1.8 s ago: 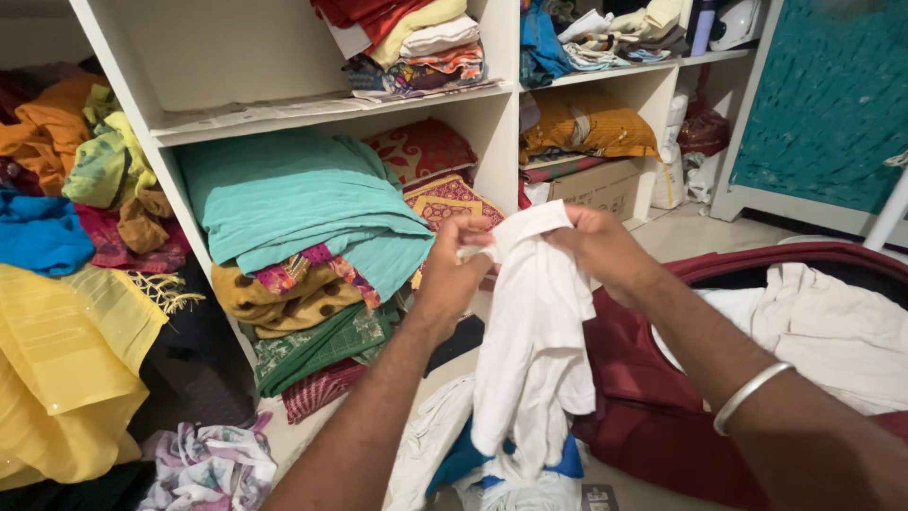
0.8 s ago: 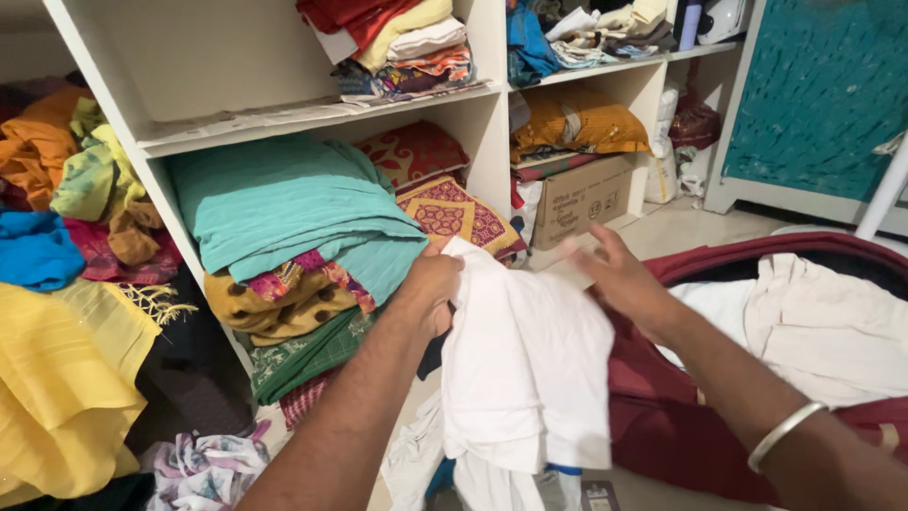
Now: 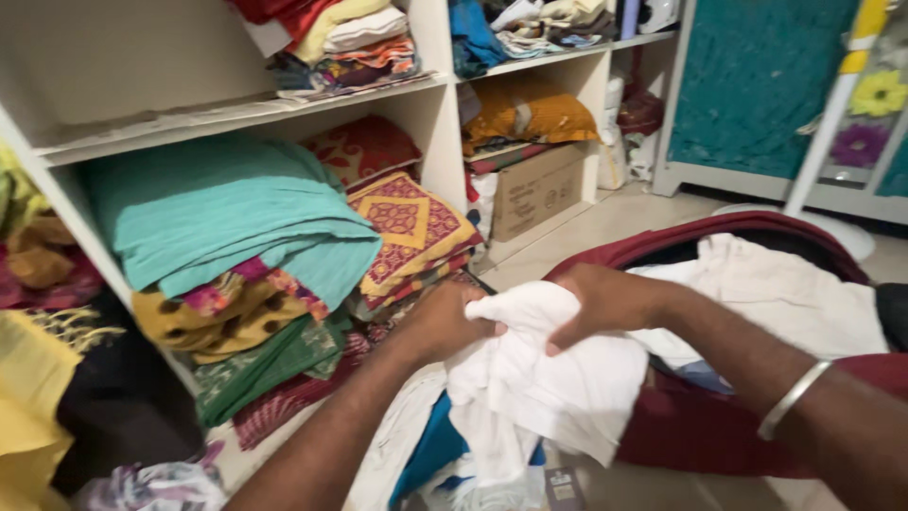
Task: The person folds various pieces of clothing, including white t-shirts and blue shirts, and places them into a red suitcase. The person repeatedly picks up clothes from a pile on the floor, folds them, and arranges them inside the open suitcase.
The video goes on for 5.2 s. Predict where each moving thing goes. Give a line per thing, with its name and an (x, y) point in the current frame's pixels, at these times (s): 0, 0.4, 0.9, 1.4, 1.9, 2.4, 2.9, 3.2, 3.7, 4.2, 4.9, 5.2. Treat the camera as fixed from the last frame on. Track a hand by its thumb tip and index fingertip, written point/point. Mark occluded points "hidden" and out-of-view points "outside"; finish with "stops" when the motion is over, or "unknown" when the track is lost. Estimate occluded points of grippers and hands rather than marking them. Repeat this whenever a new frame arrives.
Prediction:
small white garment: (542, 366) (648, 290) (665, 312) (656, 320) (652, 327) (656, 326) (657, 320) (654, 317) (652, 319) (660, 320) (652, 316) (667, 321)
left hand: (500, 334)/(493, 322) (608, 258)/(603, 245) (629, 334)/(632, 312) (666, 317)/(649, 299) (652, 314)/(635, 299) (655, 317)/(636, 297) (659, 321)/(635, 298) (663, 325)/(631, 302) (661, 340)/(618, 312) (665, 340)/(651, 299) (665, 359)/(652, 321) (652, 396)/(661, 358)
right hand: (557, 350)/(547, 328) (702, 249)/(685, 234) (699, 338)/(695, 305) (670, 329)/(664, 301) (661, 325)/(663, 298) (668, 324)/(667, 304) (670, 335)/(671, 306) (671, 334)/(680, 302) (673, 341)/(680, 304) (673, 340)/(679, 301) (668, 344)/(667, 309) (672, 360)/(665, 320)

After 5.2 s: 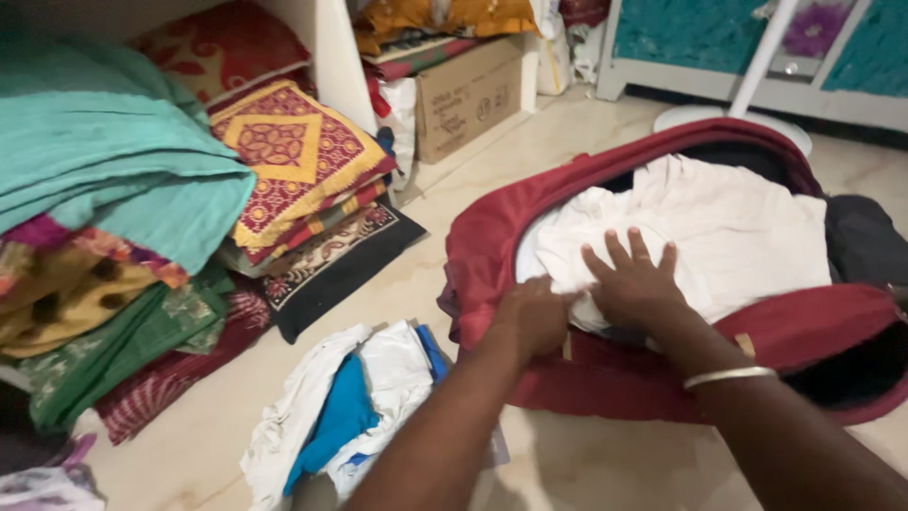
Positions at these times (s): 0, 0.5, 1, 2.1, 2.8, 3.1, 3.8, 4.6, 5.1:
white sleeveless undershirt: (295, 409) (295, 409) (295, 409) (280, 407) (222, 319) (306, 275) (292, 333) (293, 323) (305, 320)
left hand: (568, 332)/(580, 291) (377, 350)/(389, 329) (333, 405)/(301, 380) (274, 381)/(264, 354) (67, 212)/(23, 184) (188, 158)/(157, 144) (218, 140)/(215, 103) (86, 120)/(54, 105) (113, 215)/(74, 172)
right hand: (592, 291)/(588, 248) (533, 309)/(537, 303) (343, 402)/(338, 370) (269, 359)/(271, 347) (329, 184)/(357, 167) (289, 149)/(308, 163) (279, 259)/(306, 238) (296, 247)/(300, 272) (343, 256)/(355, 206)

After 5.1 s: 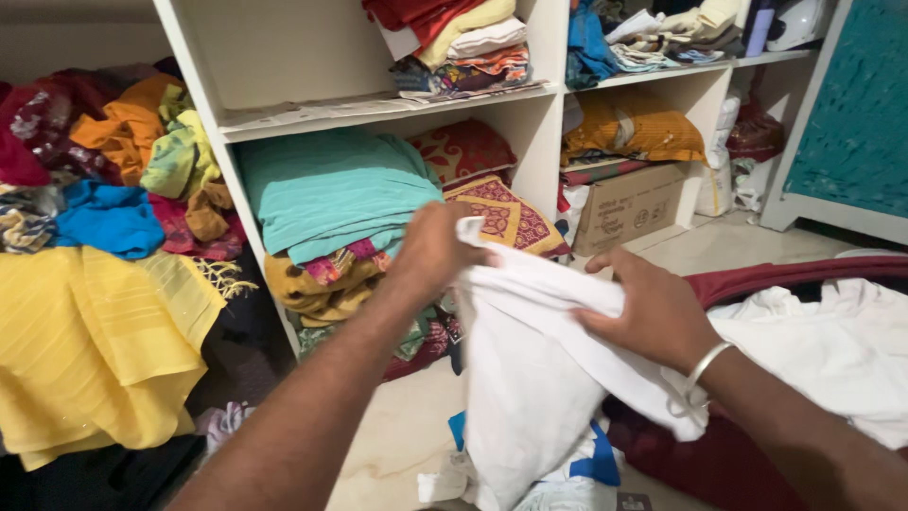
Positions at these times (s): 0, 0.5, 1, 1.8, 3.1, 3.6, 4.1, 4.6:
white sleeveless undershirt: (539, 348) (547, 278) (546, 296) (530, 276) (554, 354) (625, 316) (631, 364) (655, 375)
left hand: (489, 253)/(471, 228) (430, 191)/(413, 183) (408, 261)/(396, 237) (366, 184)/(365, 164) (434, 316)/(458, 320) (484, 244)/(480, 248) (537, 286)/(516, 235) (683, 345)/(662, 238)
right hand: (597, 305)/(605, 274) (730, 194)/(717, 177) (690, 269)/(680, 272) (704, 191)/(711, 202) (721, 242)/(685, 241) (813, 264)/(794, 250) (769, 280)/(759, 280) (672, 300)/(651, 281)

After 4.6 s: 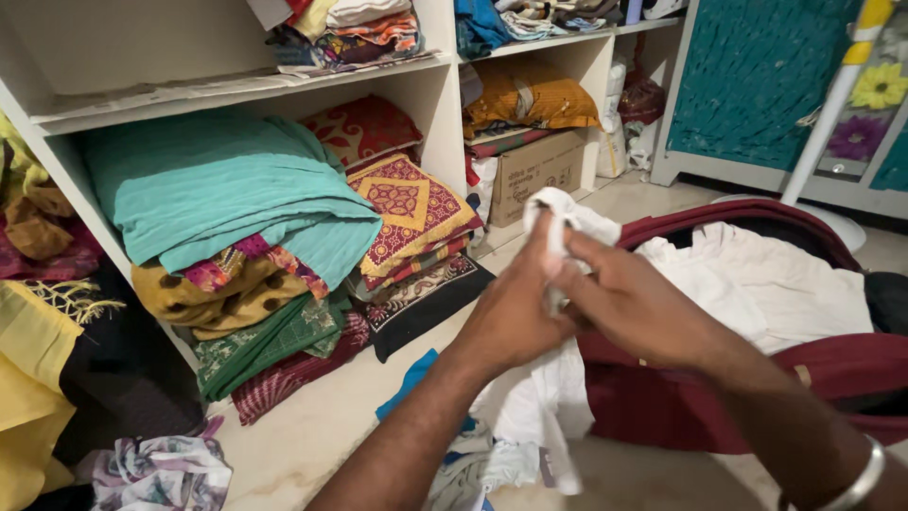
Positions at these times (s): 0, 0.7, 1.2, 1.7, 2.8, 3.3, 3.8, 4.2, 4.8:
white sleeveless undershirt: (546, 348) (619, 356) (558, 400) (557, 360) (715, 271) (679, 305) (676, 318) stops
left hand: (571, 314)/(543, 207) (596, 410)/(574, 345) (542, 326)/(550, 318) (517, 277)/(531, 287) (679, 216)/(676, 193) (708, 312)/(697, 279) (710, 309)/(695, 281) (706, 311)/(694, 280) (696, 312)/(686, 279)
right hand: (552, 271)/(536, 252) (583, 281)/(589, 269) (660, 452)/(609, 435) (617, 305)/(604, 296) (792, 256)/(795, 247) (701, 291)/(699, 269) (687, 299)/(695, 274) (686, 299)/(696, 273) (701, 297)/(706, 288)

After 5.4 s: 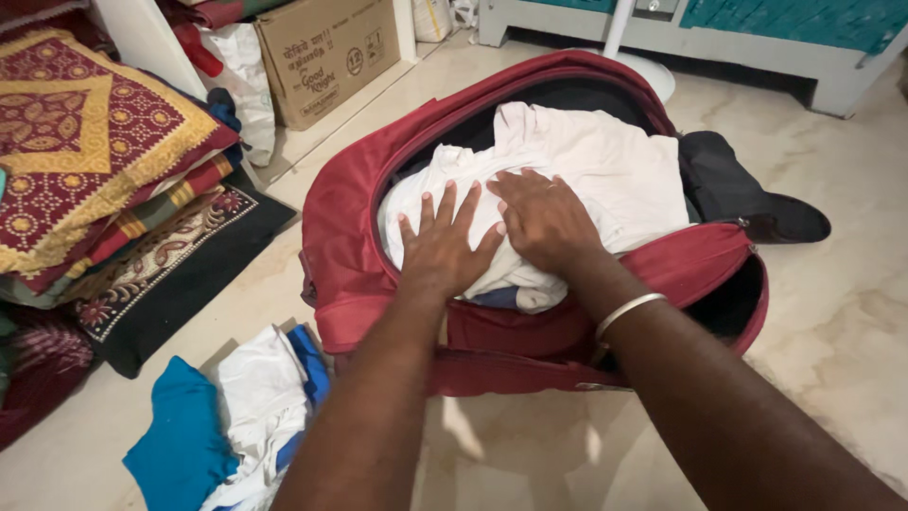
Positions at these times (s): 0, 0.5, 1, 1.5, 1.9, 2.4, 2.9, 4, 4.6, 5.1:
white sleeveless undershirt: (490, 224) (480, 216) (477, 199) (485, 202) (488, 215) (479, 213) (475, 212) (499, 203) stops
teal blue garment: (180, 437) (180, 437) (180, 437) (180, 437) (180, 437) (180, 437) (180, 437) (180, 437) (180, 437) (147, 454)
left hand: (504, 232)/(475, 185) (497, 254)/(456, 203) (423, 212)/(438, 232) (474, 267)/(471, 185) (477, 301)/(457, 192) (475, 305)/(456, 199) (456, 286)/(456, 217) (293, 357)/(309, 312) (243, 499)/(215, 411) (202, 468)/(203, 455)
right hand: (504, 208)/(493, 181) (478, 229)/(502, 175) (485, 214)/(510, 168) (478, 248)/(506, 168) (479, 233)/(504, 173) (468, 248)/(492, 181) (469, 230)/(501, 175) (390, 321)/(376, 278) (227, 478)/(216, 418) (247, 439)/(263, 433)

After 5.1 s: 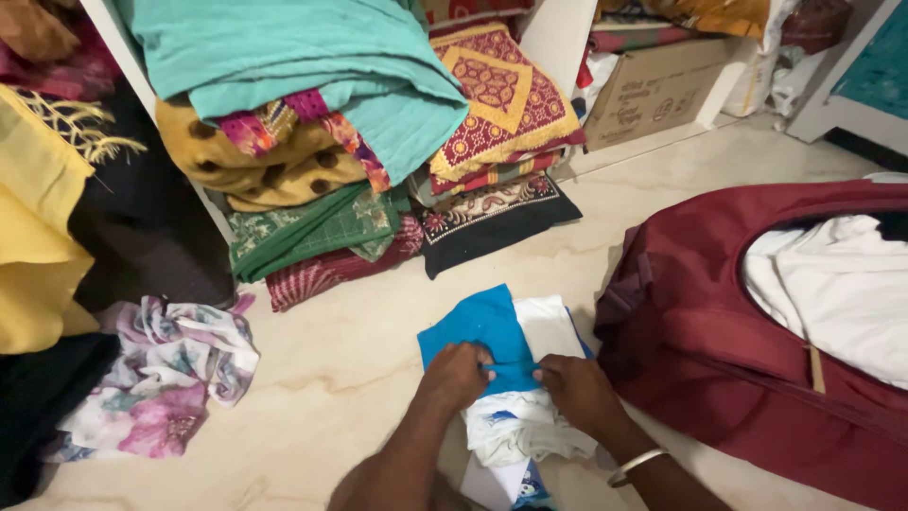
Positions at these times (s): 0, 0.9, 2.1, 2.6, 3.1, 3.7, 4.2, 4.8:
teal blue garment: (478, 341) (568, 318) (610, 312) (610, 299) (662, 293) outside outside outside
left hand: (490, 372)/(489, 363) (505, 240)/(495, 228) (630, 179)/(641, 201) (527, 158)/(518, 156) (522, 135)/(520, 130) (790, 121)/(783, 118) outside outside
right hand: (537, 370)/(543, 373) (699, 292)/(680, 279) (655, 295)/(669, 257) (838, 227)/(856, 239) outside outside outside outside

